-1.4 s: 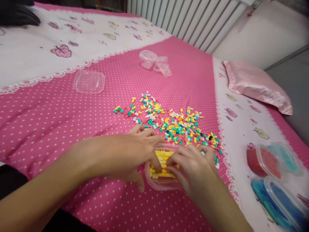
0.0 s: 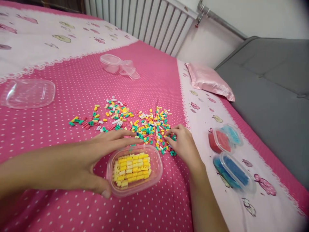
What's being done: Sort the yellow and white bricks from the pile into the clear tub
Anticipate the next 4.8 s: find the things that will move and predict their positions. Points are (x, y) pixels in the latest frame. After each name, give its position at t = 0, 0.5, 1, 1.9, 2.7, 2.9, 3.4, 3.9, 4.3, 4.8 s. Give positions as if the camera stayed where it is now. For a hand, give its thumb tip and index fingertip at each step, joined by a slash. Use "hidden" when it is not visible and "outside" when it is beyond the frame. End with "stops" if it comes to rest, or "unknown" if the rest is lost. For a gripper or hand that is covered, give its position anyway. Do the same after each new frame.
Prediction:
small yellow brick: hidden (148, 161) (146, 167) (147, 175) (141, 172) (142, 172) (141, 173) (135, 174) (135, 174) hidden
left hand: (106, 190)/(134, 141) (112, 201)/(136, 169) (114, 208)/(134, 183) (114, 205)/(136, 180) (112, 212)/(137, 174) (112, 210)/(136, 173) (116, 208)/(132, 186) (107, 206)/(123, 184) (112, 202)/(124, 188) (107, 198)/(121, 179)
right hand: (167, 135)/(166, 135) (152, 160)/(147, 162) (155, 167)/(144, 169) (158, 169)/(151, 182) (149, 160)/(143, 173) (149, 158)/(144, 173) (147, 158)/(144, 174) (137, 164)/(139, 173) (138, 169)/(139, 174) (161, 145)/(161, 147)

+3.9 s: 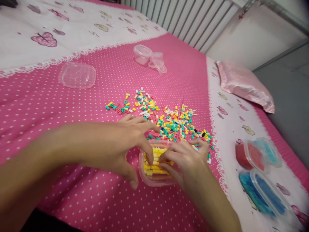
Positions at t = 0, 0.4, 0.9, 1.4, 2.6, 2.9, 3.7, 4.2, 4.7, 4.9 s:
small yellow brick: hidden hidden hidden hidden (173, 145) (169, 147) (148, 170) (151, 169) (154, 171) hidden
left hand: (138, 186)/(151, 170) (139, 183)/(151, 174) (136, 178)/(149, 165) (130, 169)/(153, 138) (172, 145)/(168, 144) (169, 147)/(165, 147) (154, 127)/(152, 129) (155, 130)/(152, 132) (153, 129)/(151, 131) (157, 131)/(152, 133)
right hand: (161, 155)/(163, 164) (161, 160)/(163, 165) (192, 142)/(190, 144) (192, 140)/(190, 136) (172, 146)/(175, 145) (172, 147)/(170, 148) (149, 166)/(152, 174) (151, 164)/(155, 170) (159, 161)/(159, 172) (194, 140)/(192, 141)

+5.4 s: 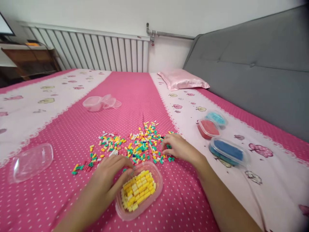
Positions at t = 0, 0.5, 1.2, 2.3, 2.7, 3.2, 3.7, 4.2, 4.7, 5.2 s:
small yellow brick: hidden hidden (140, 195) (138, 202) (139, 203) (140, 202) hidden hidden hidden hidden
small pale yellow brick: hidden hidden hidden hidden hidden hidden hidden (157, 146) (156, 144) (143, 191)
left hand: (132, 172)/(132, 172) (125, 167)/(126, 170) (124, 171)/(126, 172) (126, 172)/(127, 173) (125, 172)/(128, 173) (113, 165)/(115, 167) (119, 167)/(120, 170) (121, 166)/(122, 169) (122, 169)/(124, 171) (125, 171)/(125, 171)
right hand: (162, 151)/(163, 151) (163, 150)/(162, 150) (146, 191)/(137, 195) (138, 198)/(140, 203) (139, 198)/(142, 202) (139, 204)/(142, 203) (160, 142)/(158, 143) (159, 146)/(158, 146) (156, 145)/(157, 145) (149, 188)/(145, 193)

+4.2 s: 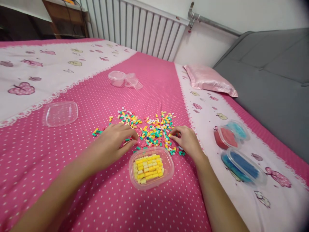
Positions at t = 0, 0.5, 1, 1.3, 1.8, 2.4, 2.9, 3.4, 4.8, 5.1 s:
small pale yellow brick: (169, 135) (171, 132) (153, 168) (154, 171) (153, 176) (151, 176) (152, 176) hidden hidden hidden
small yellow brick: hidden hidden hidden hidden hidden hidden hidden hidden (160, 153) (157, 170)
left hand: (138, 140)/(137, 144) (138, 143)/(138, 146) (140, 146)/(139, 146) (143, 147)/(142, 149) (150, 154)/(145, 153) (149, 153)/(144, 154) (149, 152)/(144, 154) (148, 153)/(144, 153) stops
right hand: (171, 136)/(170, 135) (172, 133)/(173, 134) (158, 168)/(155, 171) (159, 169)/(156, 176) (158, 173)/(156, 179) (154, 172)/(153, 179) (156, 171)/(155, 180) (176, 129)/(174, 129) (163, 153)/(157, 155) (160, 168)/(158, 173)

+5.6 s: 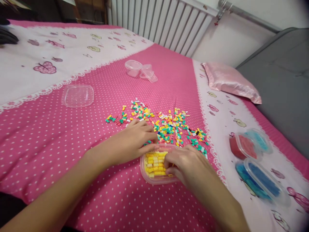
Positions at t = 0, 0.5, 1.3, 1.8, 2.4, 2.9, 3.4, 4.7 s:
right hand: (171, 164)/(169, 172) (170, 164)/(168, 172) (167, 168)/(168, 172) (201, 123)/(196, 122) (185, 127)/(187, 122) (192, 125)/(192, 122) (179, 130)/(180, 130) (182, 128)/(180, 129)

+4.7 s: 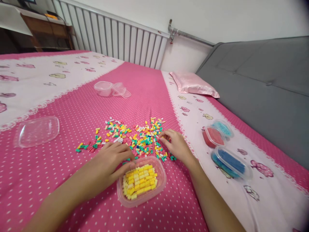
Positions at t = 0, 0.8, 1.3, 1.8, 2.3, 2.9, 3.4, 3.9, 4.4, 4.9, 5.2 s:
small yellow brick: hidden hidden (157, 143) (160, 140) (158, 142) (154, 179) (152, 183) (153, 181) hidden hidden hidden
right hand: (160, 138)/(159, 139) (157, 149)/(153, 148) (158, 144)/(156, 145) (163, 142)/(159, 141) (160, 142)/(157, 141) (159, 175)/(156, 183) (156, 174)/(155, 186) (155, 174)/(157, 187) (168, 144)/(164, 144) (160, 150)/(157, 151) (159, 150)/(156, 150)

